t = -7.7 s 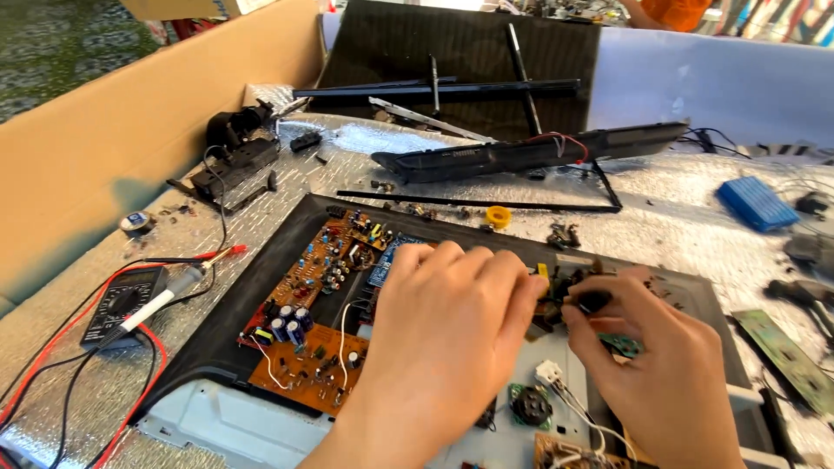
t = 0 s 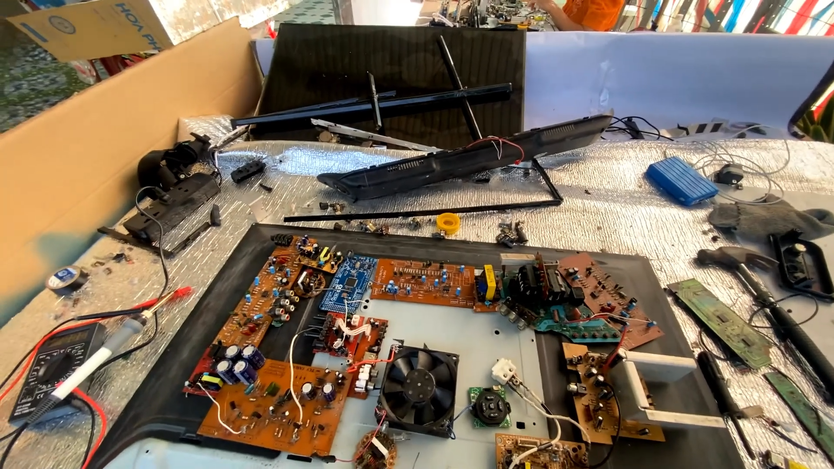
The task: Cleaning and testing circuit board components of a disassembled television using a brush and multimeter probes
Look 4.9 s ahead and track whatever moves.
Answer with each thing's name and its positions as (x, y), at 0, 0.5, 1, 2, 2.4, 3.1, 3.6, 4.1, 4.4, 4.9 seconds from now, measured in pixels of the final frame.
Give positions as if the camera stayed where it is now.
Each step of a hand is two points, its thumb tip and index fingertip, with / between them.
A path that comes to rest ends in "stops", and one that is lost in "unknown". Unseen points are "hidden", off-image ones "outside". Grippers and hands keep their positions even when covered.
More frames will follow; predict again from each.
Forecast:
black-handled cleaning brush: hidden hidden (717, 373) (514, 298) (506, 313) (482, 309) (478, 320) (478, 327) (478, 323) (505, 334)

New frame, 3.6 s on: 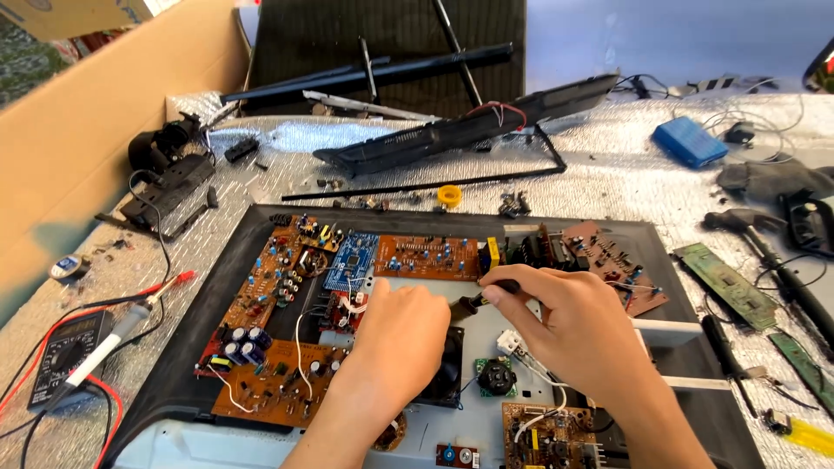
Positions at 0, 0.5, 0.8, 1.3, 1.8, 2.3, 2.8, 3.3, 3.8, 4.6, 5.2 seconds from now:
black-handled cleaning brush: (486, 296) (486, 303) (486, 298) (513, 308) (515, 316) (520, 316) (523, 309) (518, 311) (510, 317) (509, 315) (519, 316)
left hand: (421, 330)/(428, 351) (435, 346)/(435, 353) (430, 365)/(437, 360) (437, 383)/(436, 383) (447, 378)/(437, 366) (443, 377)/(428, 372) (435, 374)/(433, 361) (444, 379)/(441, 372) (440, 379)/(441, 354) (436, 375)/(428, 339) (424, 372)/(443, 352)
right hand: (492, 291)/(485, 289) (488, 303)/(482, 296) (487, 303)/(478, 288) (526, 319)/(517, 302) (531, 329)/(520, 305) (527, 328)/(517, 304) (533, 321)/(527, 303) (532, 325)/(523, 306) (520, 328)/(513, 308) (528, 318)/(521, 309) (537, 312)/(522, 304)

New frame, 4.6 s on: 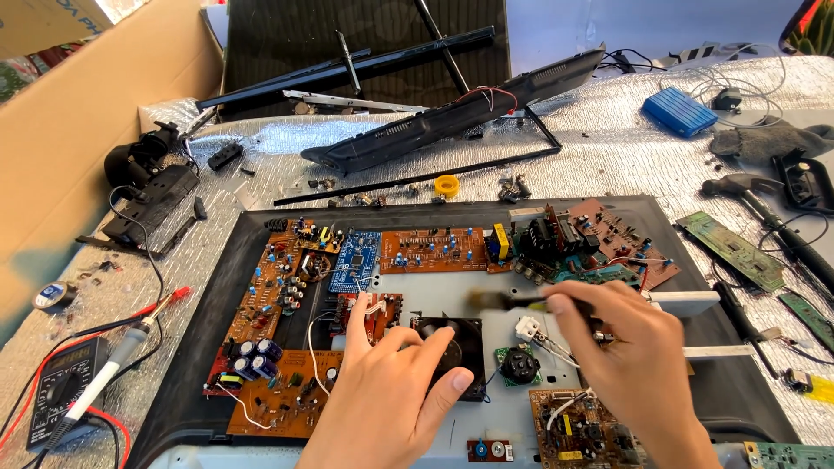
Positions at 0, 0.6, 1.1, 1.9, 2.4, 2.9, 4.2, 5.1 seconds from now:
black-handled cleaning brush: (534, 302) (546, 302) (535, 295) (553, 293) (547, 298) (554, 296) (541, 307) (551, 293)
left hand: (467, 372)/(450, 334) (448, 369)/(464, 346) (432, 403)/(436, 350) (455, 367)/(460, 336) (453, 359)/(450, 329) (456, 357)/(458, 345) (455, 357)/(452, 348) (468, 368)/(469, 357)
right hand: (555, 303)/(545, 295) (565, 297)/(547, 290) (551, 293)/(539, 286) (567, 291)/(557, 284) (570, 299)/(558, 291) (578, 303)/(568, 291) (562, 312)/(549, 296) (572, 305)/(559, 292)

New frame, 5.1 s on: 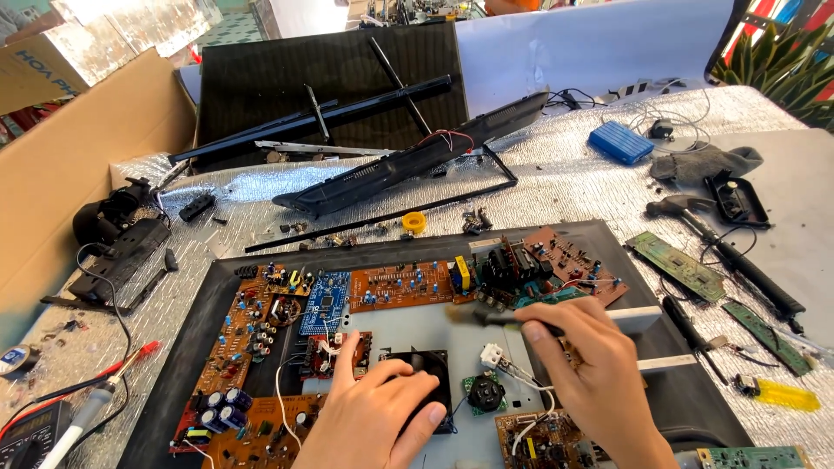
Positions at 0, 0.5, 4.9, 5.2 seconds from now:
left hand: (438, 399)/(441, 389) (422, 377)/(424, 376) (610, 195)/(616, 233) (375, 334)/(383, 325)
right hand: (530, 329)/(519, 317) (530, 325)/(515, 314) (559, 322)/(549, 311) (536, 327)/(524, 313)

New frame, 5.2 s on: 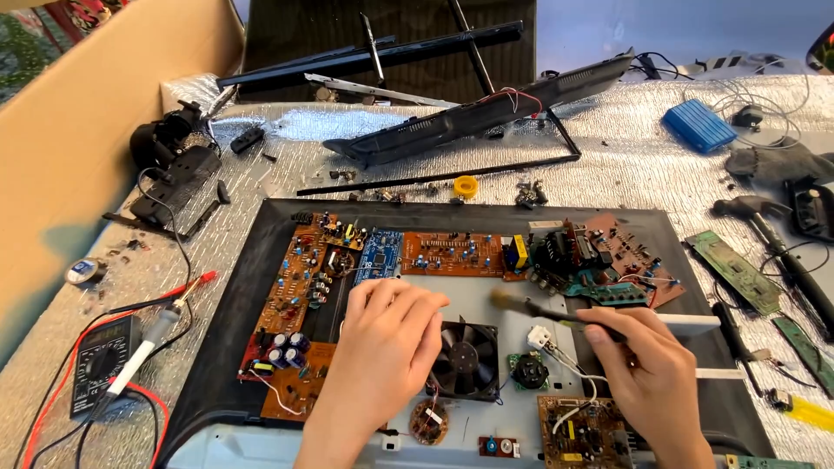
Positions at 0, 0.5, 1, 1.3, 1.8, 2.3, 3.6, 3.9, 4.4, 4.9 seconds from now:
black-handled cleaning brush: (560, 317) (521, 331) (536, 322) (544, 314) (568, 316) (564, 316) (570, 319) (564, 327) stops
left hand: (438, 320)/(444, 311) (416, 338)/(431, 304) (412, 332)/(425, 303) (424, 332)/(439, 312) (417, 331)/(435, 313) (437, 341)/(451, 324) (426, 385)/(459, 343) (476, 327)/(456, 344) (472, 350)/(466, 368) (466, 356)/(462, 375)
right hand: (593, 330)/(581, 314) (552, 361)/(539, 327) (561, 344)/(556, 315) (572, 330)/(564, 309) (578, 328)/(575, 309) (583, 327)/(578, 312) (594, 335)/(583, 315) (584, 347)/(576, 324) (594, 349)/(588, 328) (588, 341)/(584, 328)

